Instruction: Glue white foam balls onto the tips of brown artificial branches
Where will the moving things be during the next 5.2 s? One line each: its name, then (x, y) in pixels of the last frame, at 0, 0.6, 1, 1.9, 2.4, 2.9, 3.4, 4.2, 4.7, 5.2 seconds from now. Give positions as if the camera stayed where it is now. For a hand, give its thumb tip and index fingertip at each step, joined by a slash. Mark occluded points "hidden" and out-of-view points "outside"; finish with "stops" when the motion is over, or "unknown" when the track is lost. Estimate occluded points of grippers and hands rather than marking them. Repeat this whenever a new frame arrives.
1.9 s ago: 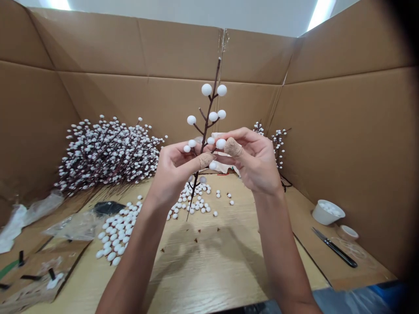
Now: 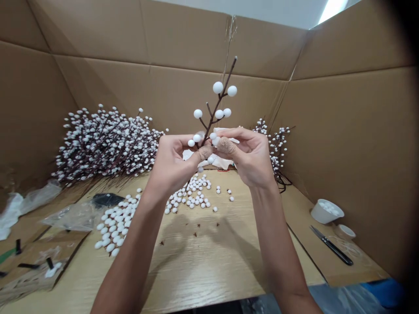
brown branch with white foam balls: (206, 135) (166, 114) (165, 122) (77, 138) (98, 142) (152, 177) (202, 175) (208, 178) (204, 174) (200, 174)
white foam ball: (216, 141) (179, 113) (158, 125) hidden hidden hidden hidden hidden hidden hidden
white foam ball: hidden hidden hidden hidden (135, 252) (181, 168) (228, 136) (226, 139) (219, 143) (214, 146)
left hand: (224, 150)/(218, 152) (182, 131)/(180, 128) (116, 109)/(152, 113) (80, 114)/(85, 127) (108, 123)/(107, 130) (173, 144)/(166, 153) (215, 147)/(211, 150) (224, 152)/(217, 157) (218, 153)/(215, 156) (210, 155)/(213, 157)
right hand: (219, 142)/(216, 138) (180, 195)/(179, 189) (168, 197)/(175, 192) (150, 215)/(145, 205) (135, 258)/(134, 251) (181, 171)/(188, 163) (231, 137)/(227, 128) (232, 140)/(228, 137) (222, 144)/(220, 141) (216, 148)/(215, 143)

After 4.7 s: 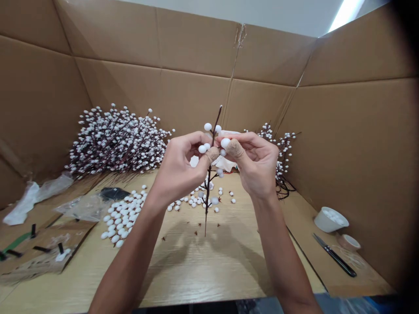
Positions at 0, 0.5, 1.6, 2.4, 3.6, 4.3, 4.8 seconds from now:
brown branch with white foam balls: (209, 171) (206, 172) (198, 167) (160, 169) (198, 186) (205, 184) (204, 183)
white foam ball: (225, 143) (221, 145) (212, 149) (171, 144) (211, 176) (213, 172) (211, 176)
white foam ball: hidden hidden hidden hidden (242, 136) (229, 142) (245, 135)
left hand: (224, 153)/(221, 155) (216, 154)/(218, 156) (213, 135)/(208, 132) (174, 117)/(172, 123) (231, 156)/(229, 156) (230, 145)/(225, 148) (230, 151)/(226, 153)
right hand: (228, 144)/(227, 141) (222, 147)/(221, 143) (212, 152)/(212, 145) (179, 209)/(178, 211) (249, 133)/(238, 132) (236, 143)/(228, 138) (249, 136)/(241, 134)

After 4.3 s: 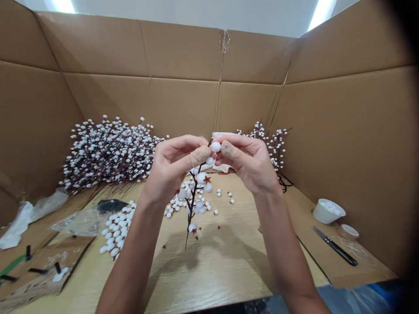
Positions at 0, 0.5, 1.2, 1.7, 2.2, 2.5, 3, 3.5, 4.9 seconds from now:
brown branch with white foam balls: (194, 189) (194, 188) (191, 193) (185, 198) (188, 196) (186, 199) (184, 194) (183, 189) hidden
white foam ball: (201, 177) (200, 180) (202, 187) (206, 183) (205, 181) (205, 179) (202, 175) (199, 174) hidden
white foam ball: (216, 147) (230, 139) (226, 149) (222, 147) (220, 148) (218, 146) (211, 148) (209, 143) hidden
left hand: (214, 150)/(212, 152) (216, 155)/(213, 157) (219, 162)/(219, 166) (217, 161)/(222, 164) (215, 159)/(222, 158) (213, 157)/(221, 154) (206, 158)/(216, 156) (202, 155)/(210, 152) unknown
right hand: (222, 147)/(215, 143) (233, 139)/(226, 137) (232, 151)/(224, 145) (226, 148)/(218, 143) (225, 148)/(216, 144) (220, 147)/(213, 144) (212, 149)/(208, 145) (225, 141)/(212, 132) unknown

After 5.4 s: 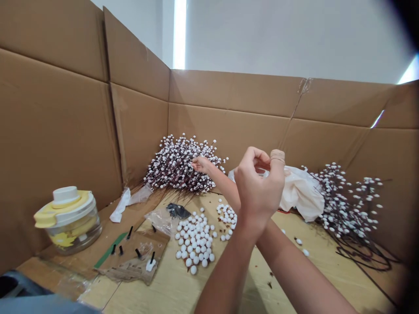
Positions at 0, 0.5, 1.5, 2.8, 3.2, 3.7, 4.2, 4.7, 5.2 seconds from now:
mostly bare brown branch: hidden hidden (349, 162) (298, 201) (291, 202) (290, 199) stops
left hand: (282, 149)/(272, 167) (275, 143)/(274, 160) (330, 157)/(330, 163) (303, 253)/(297, 255) (301, 255)/(296, 249) (296, 255)/(297, 250) (295, 255)/(296, 251) stops

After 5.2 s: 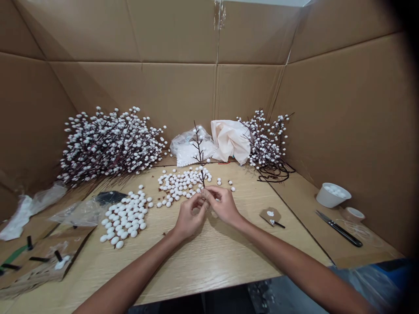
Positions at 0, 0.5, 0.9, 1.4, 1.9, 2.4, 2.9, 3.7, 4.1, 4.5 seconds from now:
mostly bare brown branch: (200, 157) (200, 158) (202, 158) (199, 158) (208, 158) (210, 158) stops
small black glue applicator stick: (279, 224) (279, 224) (279, 224) (279, 224) (279, 224) (281, 222) (284, 211) (277, 211) stops
right hand: (203, 191)/(200, 195) (203, 191)/(200, 195) (204, 191)/(203, 199) (214, 181)/(212, 192) (284, 205)/(282, 206) (280, 220)/(281, 223) (285, 212)/(285, 216) (286, 211)/(279, 211) (285, 209)/(282, 214) (284, 205)/(287, 216)

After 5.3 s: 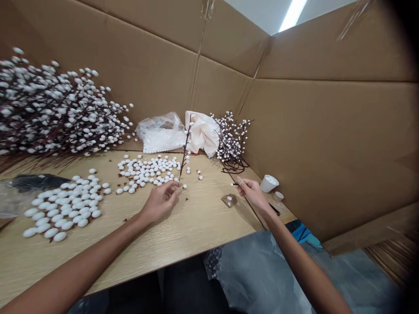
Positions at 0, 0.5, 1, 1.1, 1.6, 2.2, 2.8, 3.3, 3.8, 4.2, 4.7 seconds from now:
mostly bare brown branch: (185, 152) (165, 145) (172, 143) (173, 143) (175, 143) (187, 149) (190, 150) stops
small black glue applicator stick: (236, 184) (187, 151) (181, 156) (180, 157) (184, 155) (206, 145) stops
left hand: (182, 189)/(182, 188) (174, 185)/(174, 184) (176, 187)/(176, 185) (176, 187)/(176, 185) (177, 187)/(177, 186) (181, 191)/(182, 190) stops
right hand: (237, 178)/(236, 189) (191, 150)/(191, 153) (186, 156)/(184, 158) (186, 156)/(185, 159) (189, 153)/(189, 157) (210, 144)/(208, 149) (204, 144)/(203, 151) stops

